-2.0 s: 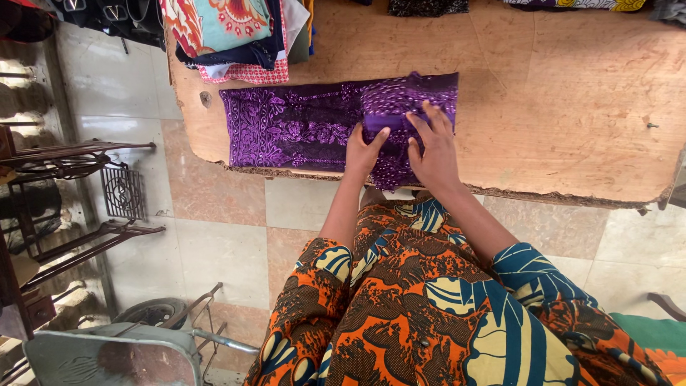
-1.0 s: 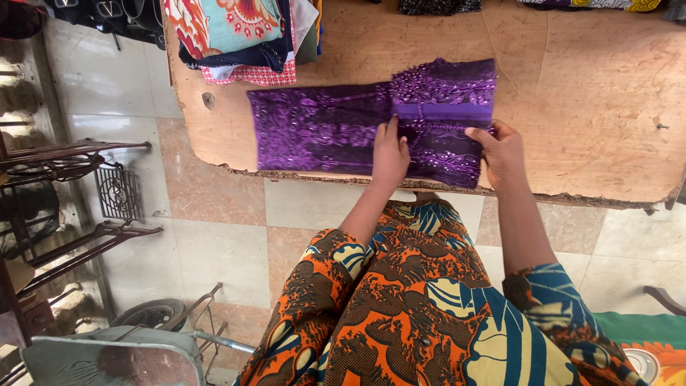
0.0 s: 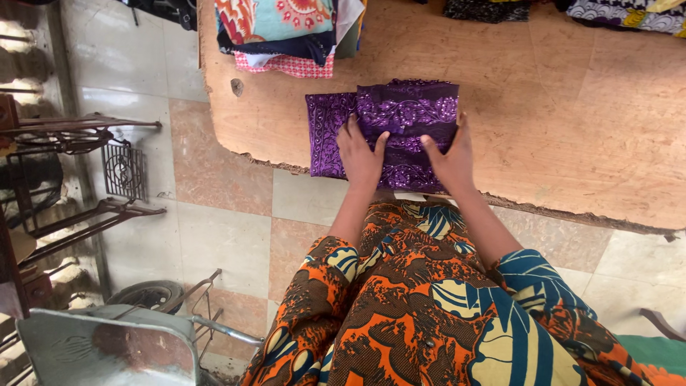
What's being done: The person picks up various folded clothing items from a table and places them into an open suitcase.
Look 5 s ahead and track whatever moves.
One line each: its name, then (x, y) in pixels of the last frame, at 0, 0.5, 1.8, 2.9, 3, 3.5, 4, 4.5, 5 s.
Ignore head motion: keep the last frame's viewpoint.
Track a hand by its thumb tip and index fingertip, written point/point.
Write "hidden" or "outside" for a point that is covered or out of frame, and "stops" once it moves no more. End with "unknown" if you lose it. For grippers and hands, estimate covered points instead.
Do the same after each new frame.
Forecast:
purple sequined lace garment: (392, 134) (419, 137) (364, 140) (139, 285) (110, 293) (8, 332) outside outside outside
left hand: (386, 134)/(351, 116) (393, 132)/(372, 112) (336, 145)/(335, 139) (87, 363)/(113, 311) (61, 375)/(89, 321) outside outside outside outside
right hand: (423, 137)/(464, 112) (446, 141)/(462, 126) (394, 128)/(397, 135) (133, 280)/(142, 271) (102, 287)/(115, 279) outside/(14, 321) outside outside outside

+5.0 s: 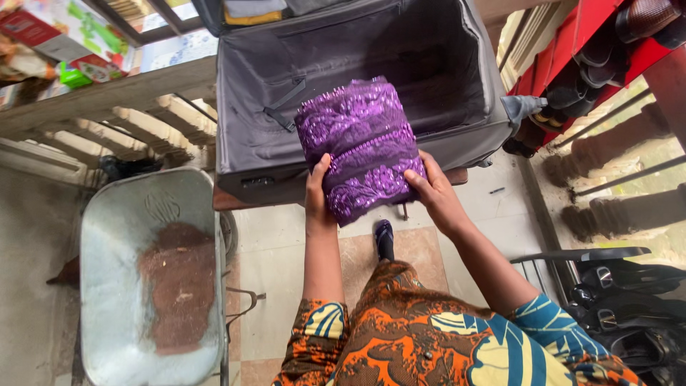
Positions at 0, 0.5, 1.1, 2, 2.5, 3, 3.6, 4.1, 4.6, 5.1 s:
purple sequined lace garment: (359, 150) (354, 67) (398, 41) (411, 36) (403, 31) (423, 35) (423, 35) hidden hidden hidden
left hand: (325, 158)/(334, 141) (323, 57)/(336, 55) (376, 29)/(382, 32) (406, 30)/(393, 1) (392, 24)/(372, 5) (451, 42)/(460, 29) (585, 257)/(600, 243) outside outside outside
right hand: (410, 173)/(406, 155) (386, 87)/(389, 82) (427, 49)/(438, 35) (381, 66)/(413, 28) (406, 44)/(424, 18) (448, 49)/(448, 36) (579, 269)/(596, 254) outside outside outside

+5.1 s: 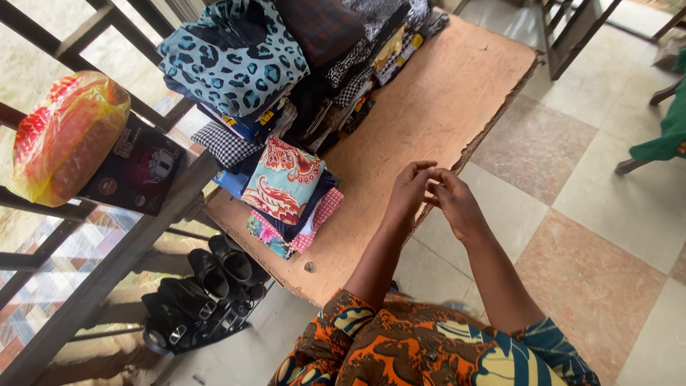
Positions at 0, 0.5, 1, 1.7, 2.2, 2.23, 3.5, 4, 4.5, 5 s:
brown and blue plaid garment: (319, 26) (319, 26) (319, 26) (405, 54) (466, 91) (467, 89) (452, 105) (451, 113) (459, 119) (452, 120)
left hand: (430, 169)/(435, 164) (402, 110)/(403, 103) (345, 32)/(345, 50) (405, 64)/(396, 68) (454, 103)/(449, 108) (455, 103)/(446, 109) (421, 130)/(415, 122) (391, 190)/(379, 195) (424, 165)/(410, 153) (417, 151)/(388, 139)
right hand: (431, 183)/(423, 175) (406, 109)/(398, 108) (428, 50)/(419, 53) (470, 10)/(451, 29) (492, 61)/(483, 59) (492, 62)/(484, 58) (461, 112)/(445, 92) (477, 101)/(462, 80) (490, 87)/(500, 72) (463, 61)/(459, 53)

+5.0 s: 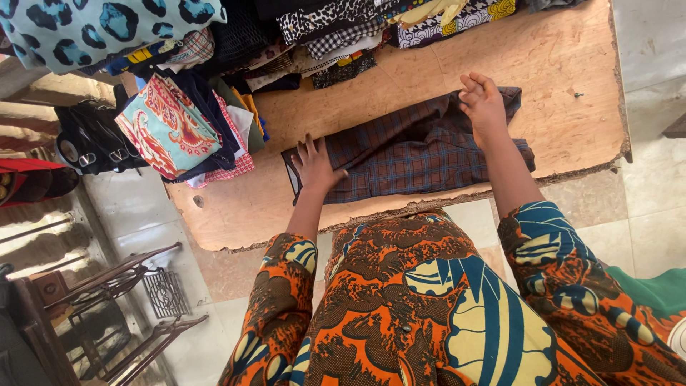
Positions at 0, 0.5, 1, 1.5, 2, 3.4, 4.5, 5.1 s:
brown and blue plaid garment: (409, 150) (391, 140) (382, 119) (386, 132) (378, 165) (375, 158) (389, 173) (390, 187)
left hand: (342, 171)/(321, 136) (324, 126)/(320, 121) (336, 147)/(320, 118) (301, 187)/(301, 176) (309, 251)/(293, 222) (291, 191)/(280, 187) (297, 197)/(299, 187) (303, 209)/(293, 210)
right hand: (466, 93)/(474, 74) (441, 117)/(431, 99) (421, 128)/(423, 90) (443, 164)/(447, 151) (443, 234)/(442, 204) (423, 157)/(435, 152) (454, 157)/(447, 150) (396, 187)/(405, 157)

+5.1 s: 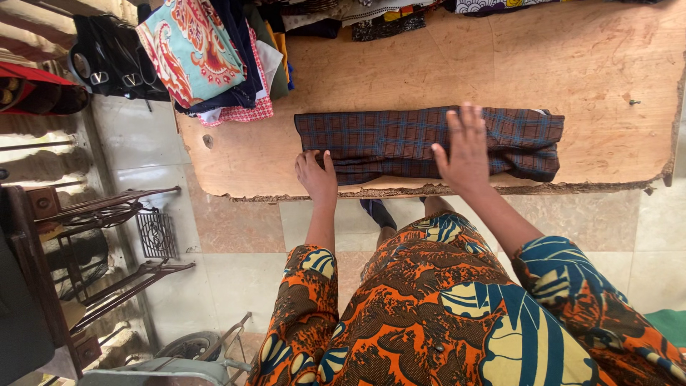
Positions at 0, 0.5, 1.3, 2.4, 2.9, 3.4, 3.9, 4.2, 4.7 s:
brown and blue plaid garment: (427, 145) (435, 145) (466, 149) (469, 162) (458, 172) (460, 169) (460, 148) (467, 150) (444, 160)
left hand: (327, 154)/(315, 153) (329, 153)/(322, 154) (427, 167)/(416, 142) (469, 167)/(445, 143) (460, 164)/(447, 136) (478, 157)/(446, 124) (487, 142)/(486, 110) (488, 140)/(481, 88) (440, 176)/(424, 178)
right hand: (436, 144)/(454, 112) (415, 164)/(393, 136) (434, 145)/(452, 114) (464, 154)/(443, 143) (485, 177)/(467, 164) (460, 186)/(471, 187) (458, 178)/(453, 198) (499, 136)/(513, 99) (468, 154)/(470, 121)

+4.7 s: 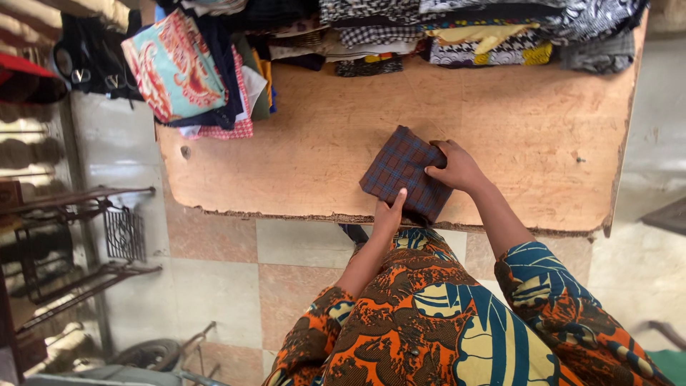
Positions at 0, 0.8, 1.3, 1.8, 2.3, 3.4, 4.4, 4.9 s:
brown and blue plaid garment: (408, 175) (291, 210) (110, 270) (32, 289) outside outside outside outside
left hand: (403, 188)/(391, 190) (253, 215)/(276, 204) (74, 297)/(106, 268) (8, 318)/(28, 293) outside outside outside outside
right hand: (428, 171)/(434, 143) (303, 205)/(306, 194) (105, 261)/(119, 250) (11, 277)/(31, 271) outside outside outside outside

